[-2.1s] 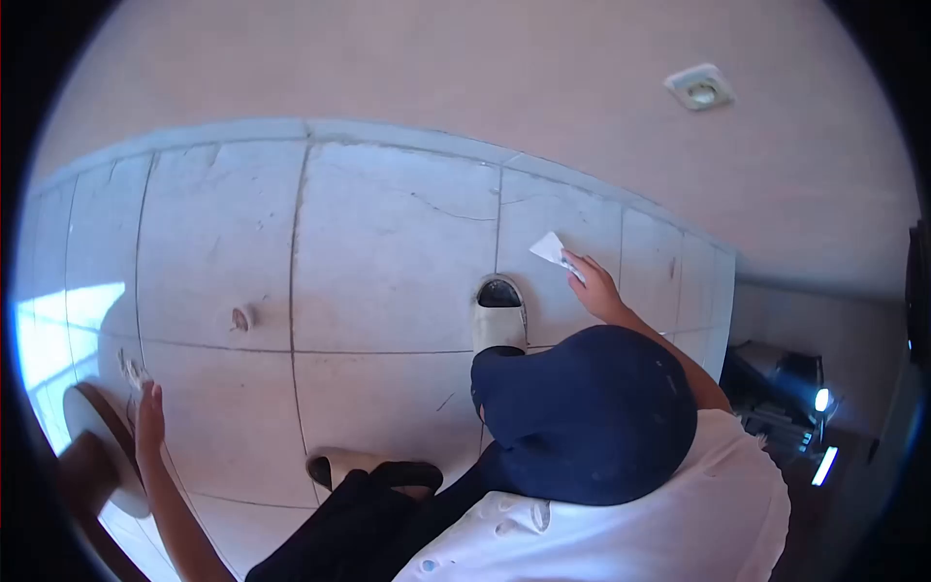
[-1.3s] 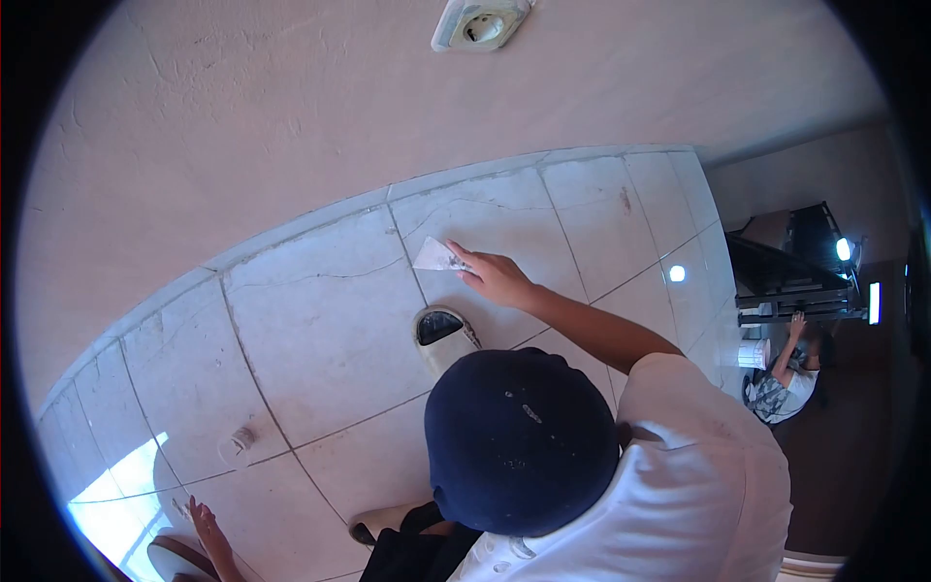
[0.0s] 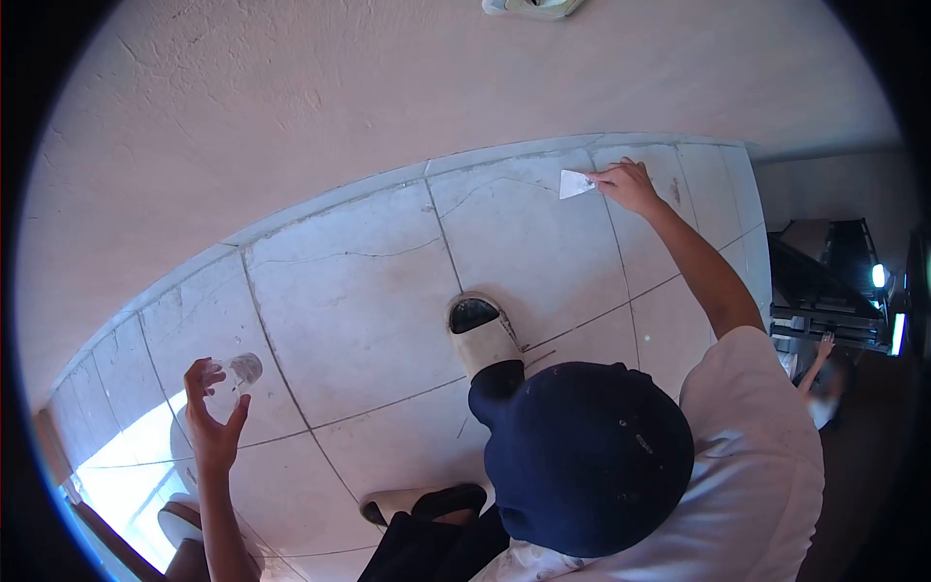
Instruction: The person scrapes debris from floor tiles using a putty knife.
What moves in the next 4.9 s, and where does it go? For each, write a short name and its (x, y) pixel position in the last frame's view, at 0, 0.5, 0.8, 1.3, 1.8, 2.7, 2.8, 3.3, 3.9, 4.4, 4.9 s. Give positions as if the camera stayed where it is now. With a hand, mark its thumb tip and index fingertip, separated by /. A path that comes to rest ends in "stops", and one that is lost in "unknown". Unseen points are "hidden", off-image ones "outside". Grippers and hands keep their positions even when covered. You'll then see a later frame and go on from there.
white putty knife: (579, 183) (433, 221) (493, 199) (504, 215) (415, 258) (326, 252) (338, 271) (362, 265) (345, 203) (351, 234) (358, 264)
small clear plastic cup: (237, 375) (242, 436) stops
left hand: (244, 401)/(205, 359) (247, 452)/(214, 426) (253, 461)/(220, 440) (254, 456)/(212, 438) (199, 435)/(162, 430) (216, 459)/(190, 450) (215, 457)/(191, 448) (213, 447)/(188, 438) (220, 435)/(197, 423) (221, 435)/(201, 421) (213, 437)/(196, 422)
right hand: (602, 185)/(590, 176) (466, 213)/(447, 207) (522, 199)/(502, 188) (535, 217)/(515, 201) (446, 251)/(426, 243) (364, 258)/(363, 257) (374, 277)/(376, 277) (400, 280)/(400, 280) (382, 215)/(380, 216) (377, 246)/(378, 246) (390, 258)/(374, 261)

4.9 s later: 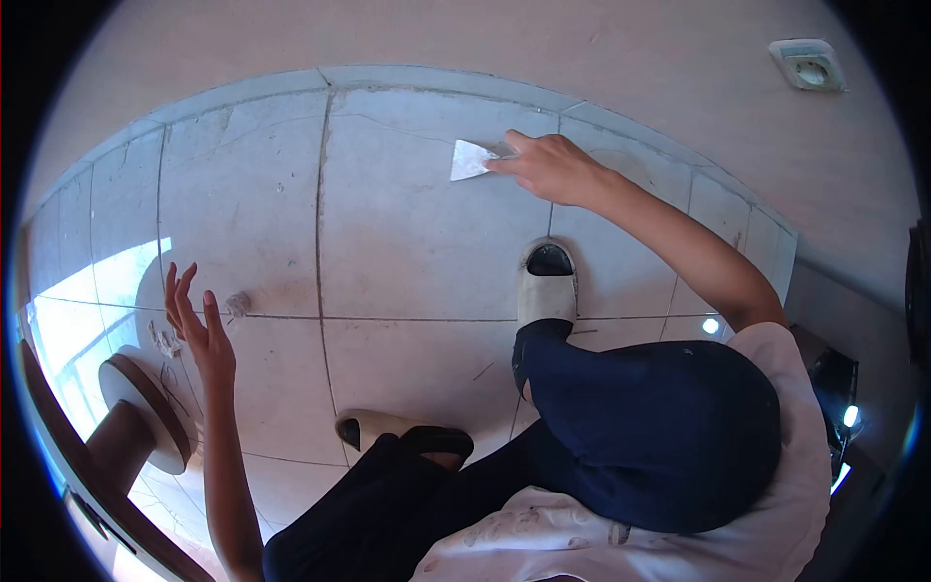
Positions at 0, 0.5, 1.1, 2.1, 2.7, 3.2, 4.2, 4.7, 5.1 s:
white putty knife: (474, 160) (539, 149) (536, 214) (501, 271) (440, 310) (453, 284) (524, 248) (511, 208) (497, 211)
left hand: (209, 293)/(194, 268) (272, 282)/(274, 252) (222, 290)/(235, 270) (214, 309)/(228, 294) (214, 310)/(224, 297) (213, 316)/(220, 303) (193, 305)/(194, 292) (198, 306)/(199, 295) (200, 296)/(202, 286)
right hand: (515, 171)/(492, 165) (584, 156)/(557, 151) (575, 237)/(553, 222) (538, 275)/(521, 269) (478, 312)/(455, 308) (495, 285)/(469, 284) (546, 279)/(535, 249) (529, 244)/(520, 215) (518, 247)/(505, 220)

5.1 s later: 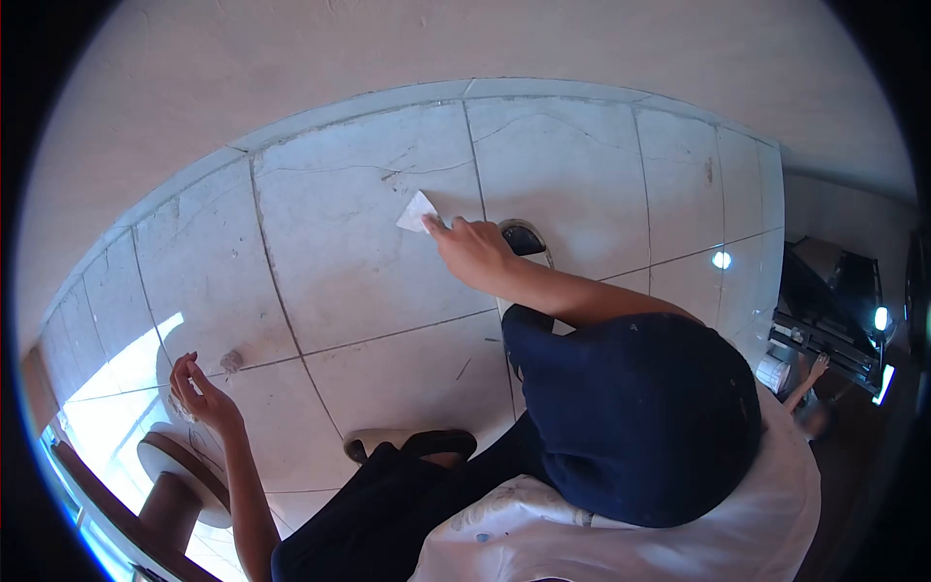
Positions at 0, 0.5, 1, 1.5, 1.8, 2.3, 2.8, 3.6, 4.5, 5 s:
white putty knife: (420, 215) (393, 247) (504, 194) (464, 158) (469, 167) (476, 180) (467, 173) (406, 184) (420, 189) (404, 205)
left hand: (189, 365)/(189, 356) (188, 367)/(188, 359) (191, 365)/(192, 357) (197, 364)/(198, 359) (201, 355)/(204, 352) (201, 344)/(205, 340) (191, 290)/(192, 282) (203, 287)/(203, 280) (196, 303)/(195, 297) (197, 307)/(196, 302)
right hand: (451, 243)/(432, 221) (427, 250)/(408, 248) (535, 209)/(518, 198) (497, 159)/(481, 159) (491, 172)/(491, 173) (502, 185)/(499, 187) (496, 177)/(495, 178) (434, 210)/(433, 213) (448, 174)/(436, 174) (424, 188)/(431, 194)

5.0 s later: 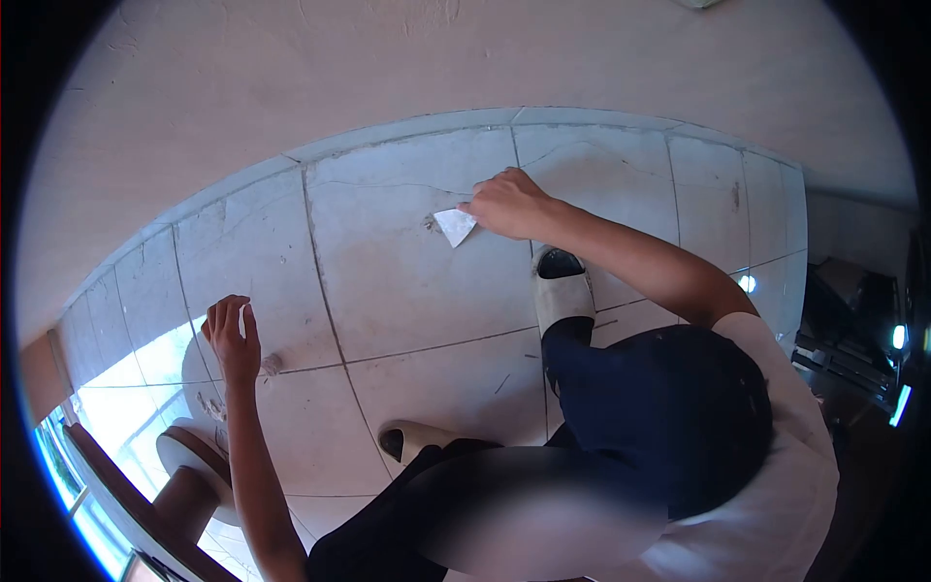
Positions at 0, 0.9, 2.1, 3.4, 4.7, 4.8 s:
white putty knife: (457, 224) (431, 182) (482, 228) (442, 225) (450, 232) (439, 255)
left hand: (244, 308)/(244, 303) (252, 294)/(252, 288) (407, 274)/(372, 239) (433, 280)/(389, 258) (437, 310)/(381, 304) (444, 310)/(385, 303)
right hand: (476, 209)/(483, 215) (449, 164)/(453, 170) (506, 218)/(488, 212) (461, 216)/(448, 208) (477, 203)/(452, 212) (467, 226)/(441, 237)

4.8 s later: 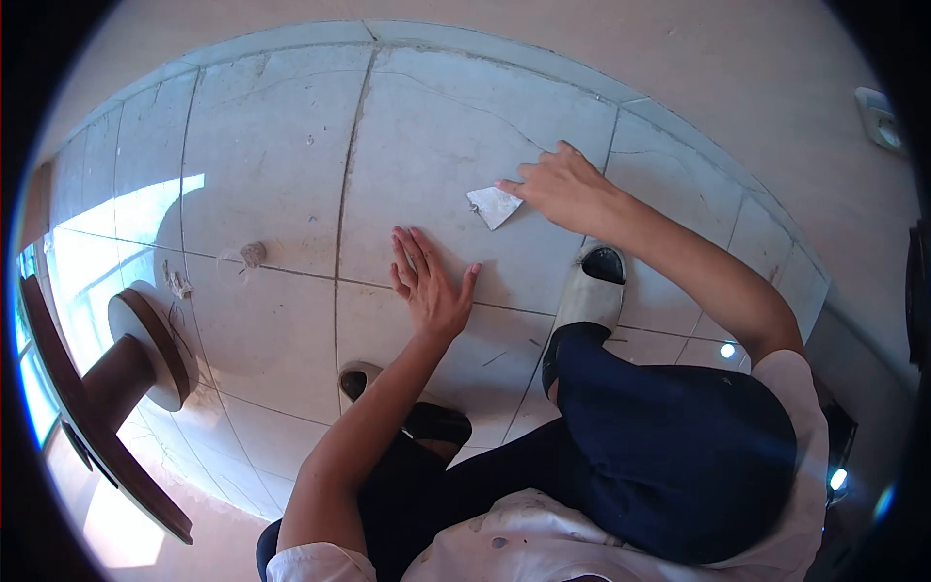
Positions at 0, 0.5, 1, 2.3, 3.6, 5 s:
white putty knife: (496, 204) (499, 210) (505, 217) (473, 191) (480, 235) (485, 229)
left hand: (473, 263)/(411, 231) (477, 253)/(422, 211) (439, 235)/(388, 204) (337, 208)/(285, 159) (267, 280)/(243, 241) (475, 265)/(448, 213)
right hand: (541, 187)/(505, 185) (544, 229)/(520, 200) (547, 241)/(520, 203) (494, 164)/(498, 170) (511, 233)/(515, 235) (519, 260)/(499, 238)

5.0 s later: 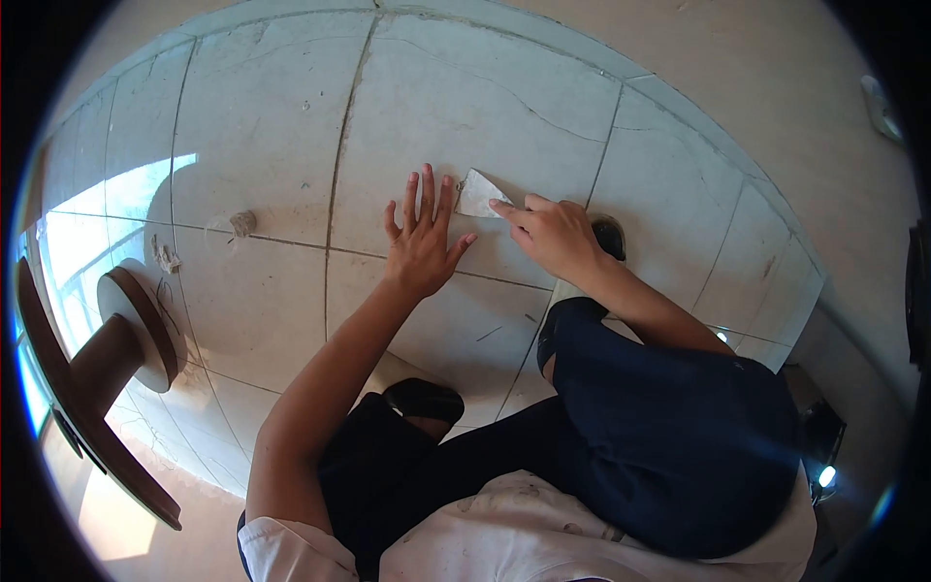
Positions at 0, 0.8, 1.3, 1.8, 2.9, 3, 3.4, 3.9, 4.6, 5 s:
white putty knife: (483, 196) (477, 197) (475, 198) (447, 187) (217, 238) (222, 234) (706, 183) (730, 329) (752, 328) (748, 318)
small clear plastic cup: (239, 226) (239, 226) (239, 226) (239, 226) (230, 237) (229, 236) (317, 123) (687, 186) stops
left hand: (472, 234)/(446, 180) (465, 231)/(450, 179) (449, 210)/(441, 165) (177, 291)/(170, 238) (258, 236)/(214, 235) (250, 225)/(219, 222) (330, 126)/(282, 89) (673, 207)/(705, 168) (697, 226)/(734, 180) (777, 290)/(796, 265)
right hand: (518, 229)/(497, 206) (510, 228)/(486, 204) (510, 227)/(484, 204) (490, 219)/(463, 199) (250, 229)/(227, 223) (258, 228)/(237, 218) (724, 208)/(720, 188) (722, 342)/(726, 340) (746, 337)/(749, 338) (740, 334)/(747, 332)

